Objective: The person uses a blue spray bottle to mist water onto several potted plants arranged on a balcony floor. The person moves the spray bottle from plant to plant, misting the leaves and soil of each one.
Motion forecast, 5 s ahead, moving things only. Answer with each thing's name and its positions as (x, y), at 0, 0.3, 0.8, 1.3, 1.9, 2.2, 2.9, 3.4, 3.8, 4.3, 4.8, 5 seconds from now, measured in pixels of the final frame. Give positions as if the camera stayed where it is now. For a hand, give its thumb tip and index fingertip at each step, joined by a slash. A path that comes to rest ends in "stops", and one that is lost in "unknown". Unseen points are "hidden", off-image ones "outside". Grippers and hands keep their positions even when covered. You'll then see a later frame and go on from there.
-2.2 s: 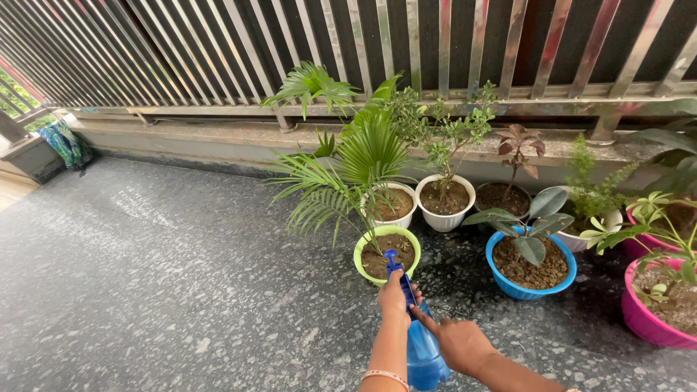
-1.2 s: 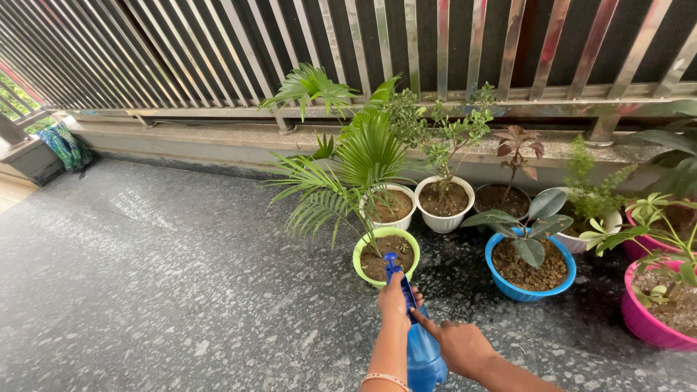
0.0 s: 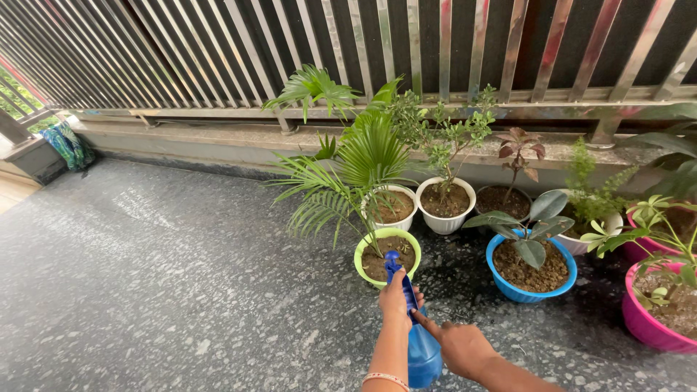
blue spray bottle: (419, 339) (419, 339) (419, 339) (418, 338) (418, 336) (415, 313) (419, 306) (418, 328) (420, 333) (415, 336) stops
right hand: (448, 348)/(417, 308) (449, 349)/(417, 307) (448, 350)/(417, 307) (449, 350)/(418, 307) (438, 349)/(415, 307) (413, 363)/(394, 331) (400, 353)/(374, 333) (426, 339)/(409, 286) (427, 336)/(411, 289) (423, 340)/(411, 295) (425, 343)/(411, 297) (424, 345)/(411, 300)

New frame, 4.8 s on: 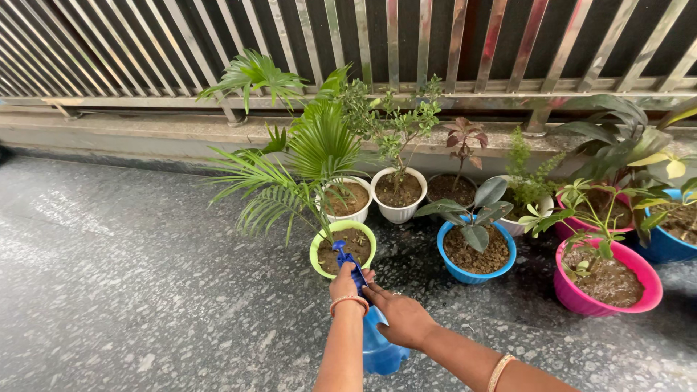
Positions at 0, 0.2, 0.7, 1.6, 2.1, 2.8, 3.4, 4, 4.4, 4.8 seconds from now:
blue spray bottle: (372, 324) (369, 325) (377, 327) (438, 318) (461, 316) (463, 324) (457, 320) (463, 324) stops
left hand: (350, 263)/(356, 267) (347, 261)/(357, 269) (355, 261)/(364, 272) (432, 261)/(438, 277) (456, 260)/(461, 276) (458, 262)/(462, 271) (462, 259)/(464, 270) (466, 263)/(469, 273) stops
right hand: (380, 331)/(366, 287) (379, 333)/(366, 290) (399, 328)/(384, 285) (462, 285)/(463, 290) (478, 275)/(469, 284) (464, 271)/(464, 272) (454, 285)/(467, 251) (460, 288)/(470, 257) stops

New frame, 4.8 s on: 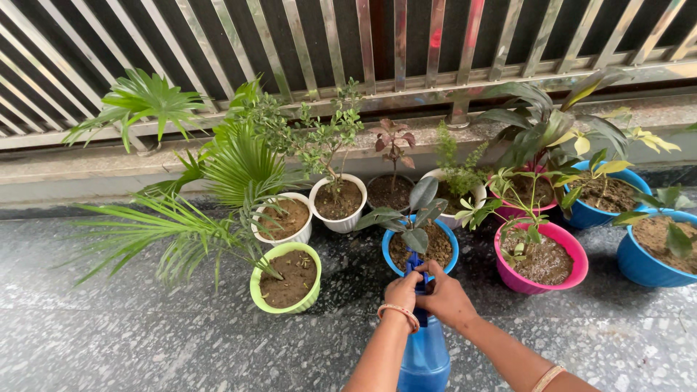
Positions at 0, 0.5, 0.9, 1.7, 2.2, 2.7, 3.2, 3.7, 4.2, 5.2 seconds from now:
blue spray bottle: (423, 338) (423, 336) (424, 328) (412, 338) (380, 298) (358, 242) (362, 233) (362, 230) stops
left hand: (417, 273)/(421, 279) (417, 273)/(421, 280) (423, 270)/(427, 273) (416, 278)/(418, 276) (373, 253)/(375, 258) (381, 237)/(374, 226) (378, 239)/(378, 230) stops
right hand: (413, 299)/(419, 270) (411, 298)/(418, 271) (414, 294)/(422, 268) (409, 292)/(413, 261) (368, 260)/(364, 236) (370, 207)/(385, 193) (366, 217)/(387, 197) (366, 218)/(386, 204) (367, 219)/(386, 204) (369, 216)/(384, 210)

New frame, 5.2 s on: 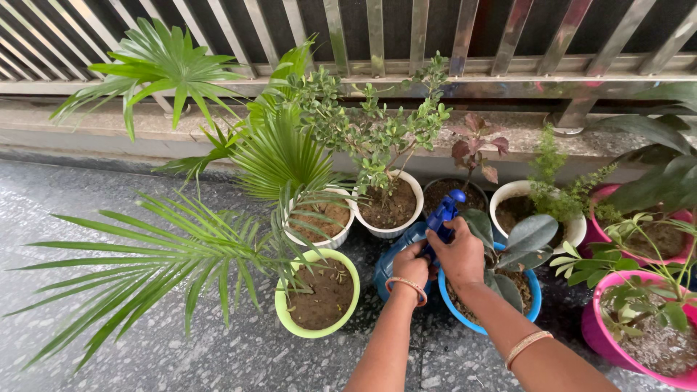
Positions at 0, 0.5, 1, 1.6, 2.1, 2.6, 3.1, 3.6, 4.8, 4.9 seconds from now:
blue spray bottle: (414, 240) (410, 278) (410, 275) (407, 274) (384, 269) (383, 268) (388, 269) (407, 281) (385, 374) (380, 377)
left hand: (426, 259)/(432, 240) (431, 272)/(431, 256) (430, 268)/(424, 251) (428, 266)/(420, 251) (402, 254)/(383, 240) (400, 255)/(383, 241) (402, 256)/(386, 241) (434, 279)/(423, 254) (341, 296)/(356, 306) (338, 296)/(355, 308)
right hand: (428, 233)/(447, 226) (418, 249)/(429, 236) (412, 249)/(423, 229) (407, 248)/(417, 230) (375, 245)/(376, 222) (371, 245)/(373, 227) (375, 248)/(379, 231) (409, 254)/(420, 243) (382, 382)/(367, 321) (379, 383)/(364, 323)

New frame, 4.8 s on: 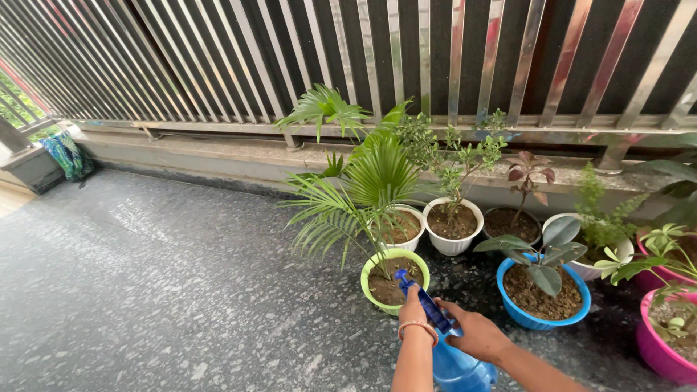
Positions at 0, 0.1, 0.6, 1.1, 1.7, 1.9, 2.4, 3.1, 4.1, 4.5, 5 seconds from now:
blue spray bottle: (449, 348) (444, 350) (440, 352) (438, 349) (439, 349) (438, 350) (438, 350) (436, 353) (438, 356) (440, 356) (491, 366)
left hand: (414, 287)/(425, 298) (412, 286)/(424, 299) (409, 289)/(419, 297) (409, 289)/(418, 296) (414, 287)/(423, 295) (414, 288)/(422, 296) (416, 289)/(423, 297) (414, 289)/(422, 299) (415, 291)/(422, 303) (418, 288)/(428, 303) (490, 302)/(495, 327)
right hand: (448, 345)/(437, 298) (445, 345)/(435, 300) (439, 345)/(429, 301) (442, 351)/(432, 299) (443, 354)/(437, 301) (442, 356)/(435, 302) (440, 355)/(436, 304) (439, 358)/(434, 308) (437, 360)/(433, 310) (447, 351)/(436, 314) (538, 326)/(531, 301)

